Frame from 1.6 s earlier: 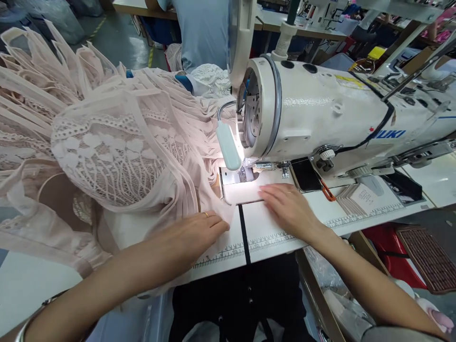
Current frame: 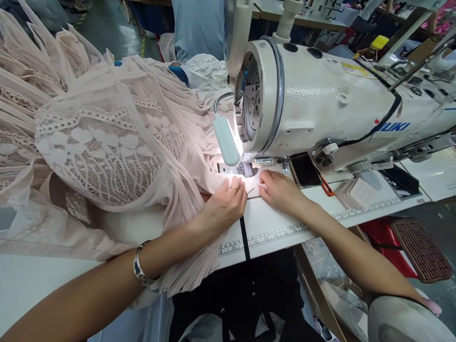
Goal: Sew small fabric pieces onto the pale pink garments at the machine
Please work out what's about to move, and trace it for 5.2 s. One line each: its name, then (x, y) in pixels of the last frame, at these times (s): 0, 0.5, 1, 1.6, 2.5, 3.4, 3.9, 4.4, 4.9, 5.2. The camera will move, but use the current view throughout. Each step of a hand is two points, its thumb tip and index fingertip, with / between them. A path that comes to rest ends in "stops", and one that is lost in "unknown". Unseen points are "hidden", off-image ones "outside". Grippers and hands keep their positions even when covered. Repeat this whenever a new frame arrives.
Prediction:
pale pink lace garments: (125, 147) (121, 147) (124, 146) (125, 145) (123, 144) (124, 145) (122, 142) (121, 142) (117, 143) (115, 143)
small pink fabric piece: (255, 184) (249, 181) (247, 182) (249, 177) (249, 172) (245, 176) stops
left hand: (237, 194)/(245, 185) (232, 194)/(247, 185) (236, 190)/(245, 185) (243, 192)/(250, 181) (241, 187)/(249, 177) (226, 178)/(232, 183) (226, 178)/(238, 176) (238, 182)/(238, 188) (228, 185)/(237, 186) (230, 184)/(238, 185)
right hand: (260, 183)/(260, 186) (251, 175)/(253, 181) (251, 182)/(245, 182) (261, 179)/(243, 173) (258, 176)/(243, 176) (261, 181)/(245, 180) (261, 177)/(246, 175) (261, 180)/(247, 184) (258, 184)/(244, 189) (259, 183)/(243, 186)

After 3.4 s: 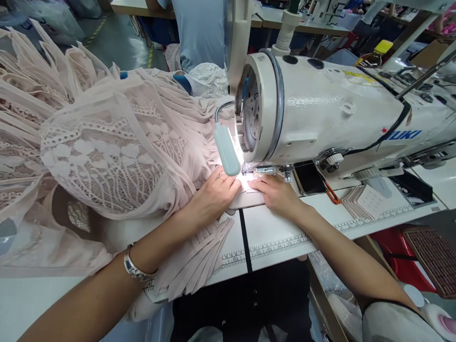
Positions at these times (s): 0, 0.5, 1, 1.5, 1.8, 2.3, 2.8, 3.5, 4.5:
small pink fabric piece: (247, 183) (251, 185) (249, 184) (249, 184) (248, 184) (248, 188) (246, 186) (256, 187) (252, 187)
left hand: (228, 185)/(234, 190) (228, 186)/(240, 183) (240, 190)/(240, 196) (230, 192)/(239, 194) (232, 192)/(240, 193) (239, 189)/(237, 190) (238, 185)/(236, 183) (239, 179)/(240, 172) (237, 181)/(240, 176)
right hand: (264, 188)/(248, 187) (264, 184)/(248, 182) (263, 187)/(249, 192) (261, 192)/(246, 196) (261, 191)/(245, 193) (262, 190)/(244, 186) (264, 189)/(242, 180) (261, 183)/(251, 183) (264, 186)/(245, 177)

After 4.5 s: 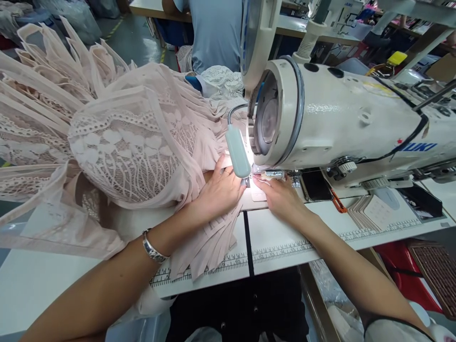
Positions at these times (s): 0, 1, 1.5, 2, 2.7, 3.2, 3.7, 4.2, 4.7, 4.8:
pale pink lace garments: (145, 145) (144, 146) (141, 147) (141, 165) (143, 150) (139, 150) (141, 149) (143, 148) stops
small pink fabric piece: (380, 213) (380, 213) (380, 213) (380, 213) (380, 211) (381, 209) (275, 204) (261, 198) (255, 197) (253, 197)
left hand: (244, 183)/(246, 178) (243, 183)/(241, 180) (217, 192)/(222, 198) (191, 297)/(174, 315) (229, 219)/(245, 214) (242, 209)/(239, 215) (231, 204)/(247, 203) (240, 205)/(244, 202) (240, 199)/(250, 188) (233, 193)/(245, 184)
right hand: (269, 190)/(251, 180) (266, 189)/(251, 178) (260, 184)/(258, 181) (241, 225)/(239, 228) (374, 215)/(375, 215) (386, 203)/(381, 211) (278, 192)/(281, 196) (275, 199)/(270, 202) (259, 188)/(259, 193) (259, 187)/(260, 194)

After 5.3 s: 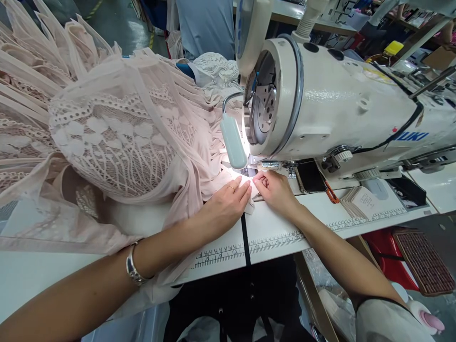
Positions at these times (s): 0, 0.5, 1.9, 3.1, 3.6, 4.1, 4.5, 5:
pale pink lace garments: (132, 138) (134, 138) (133, 136) (136, 136) (133, 135) (130, 132) (128, 128) (127, 130)
left hand: (239, 196)/(251, 186) (243, 193)/(247, 191) (244, 194)/(253, 185) (241, 188)/(253, 181) (231, 181)/(236, 185) (232, 185)/(242, 187) (232, 185)/(245, 189) (234, 187)/(247, 189)
right hand: (255, 179)/(255, 184) (258, 186)/(245, 181) (261, 189)/(246, 177) (255, 184)/(245, 177) (264, 186)/(247, 184) (266, 183)/(249, 182) (266, 182)/(252, 184) (264, 184)/(250, 189)

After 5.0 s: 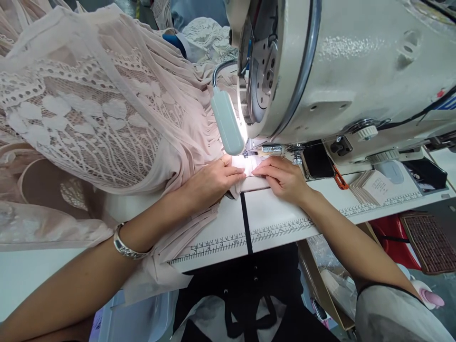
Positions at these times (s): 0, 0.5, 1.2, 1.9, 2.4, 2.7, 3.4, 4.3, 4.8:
pale pink lace garments: (105, 114) (106, 119) (109, 121) (116, 123) (118, 121) stops
small pink fabric piece: (249, 168) (251, 167) (249, 171) (251, 172) (261, 164) (257, 172) (255, 172) (253, 169) (255, 164)
left hand: (233, 175)/(248, 176) (223, 175)/(242, 173) (229, 167)/(239, 171) (229, 175)/(230, 188) (215, 171)/(228, 155) (219, 159)/(229, 154) (219, 164)/(222, 174) (228, 170)/(231, 179) (230, 171)/(230, 187)
right hand: (266, 171)/(251, 177) (264, 176)/(248, 180) (266, 173)/(247, 171) (264, 170)/(244, 161) (265, 166)/(253, 160) (269, 169)/(254, 163) (267, 169)/(250, 160) (260, 167)/(248, 159) (265, 165)/(252, 160)

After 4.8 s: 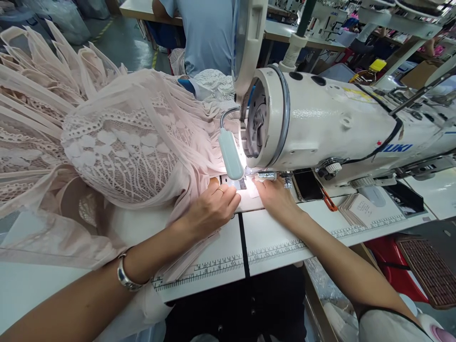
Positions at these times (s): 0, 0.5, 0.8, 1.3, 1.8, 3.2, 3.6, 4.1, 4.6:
pale pink lace garments: (139, 147) (139, 149) (156, 147) (136, 150) (138, 149) stops
small pink fabric piece: (363, 209) (363, 209) (368, 210) (293, 208) (256, 195) (250, 196) (252, 190) (252, 187) (252, 185)
left hand: (230, 193)/(229, 207) (228, 200)/(238, 199) (229, 203)/(245, 195) (241, 210)/(254, 201) (231, 205)/(244, 194) (240, 204)/(247, 198) (246, 206)/(253, 195) (246, 203)/(254, 193) (243, 199)/(253, 190)
right hand: (261, 187)/(249, 182) (287, 192)/(281, 187) (359, 210)/(360, 208) (308, 194)/(299, 187) (261, 196)/(269, 204) (252, 195)/(245, 196) (262, 191)/(245, 186) (264, 190)/(244, 184) (261, 187)/(243, 183)

